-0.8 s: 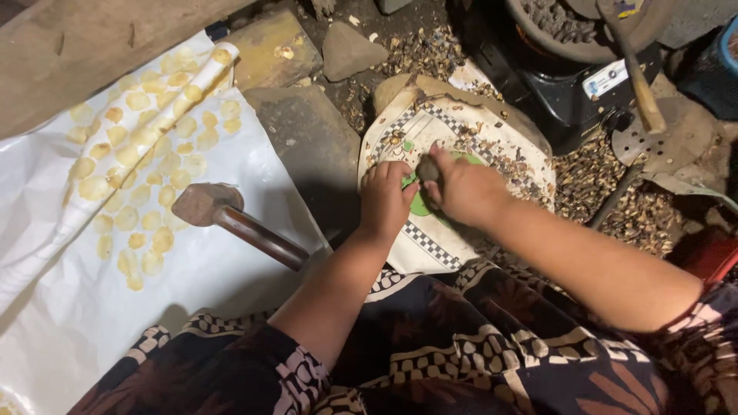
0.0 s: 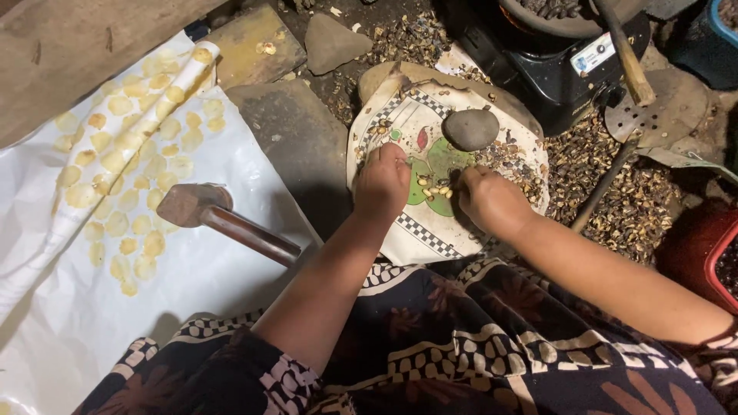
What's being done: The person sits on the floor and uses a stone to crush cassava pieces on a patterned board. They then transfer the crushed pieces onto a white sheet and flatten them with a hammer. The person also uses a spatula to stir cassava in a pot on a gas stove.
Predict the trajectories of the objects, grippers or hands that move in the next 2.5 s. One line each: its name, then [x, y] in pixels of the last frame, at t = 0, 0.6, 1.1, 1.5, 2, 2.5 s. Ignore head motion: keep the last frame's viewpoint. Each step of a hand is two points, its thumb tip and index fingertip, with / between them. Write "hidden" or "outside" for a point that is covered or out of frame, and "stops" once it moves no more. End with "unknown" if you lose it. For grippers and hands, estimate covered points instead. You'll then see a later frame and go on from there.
left hand: [400, 163]/[399, 159] [411, 155]/[406, 165] [426, 191]/[428, 184] [431, 194]/[426, 192] [418, 167]/[426, 166] [436, 180]/[431, 179]
right hand: [458, 204]/[462, 191] [438, 191]/[439, 186] [446, 203]/[444, 190] [455, 208]/[453, 200] [470, 183]/[466, 179] [462, 203]/[462, 202]

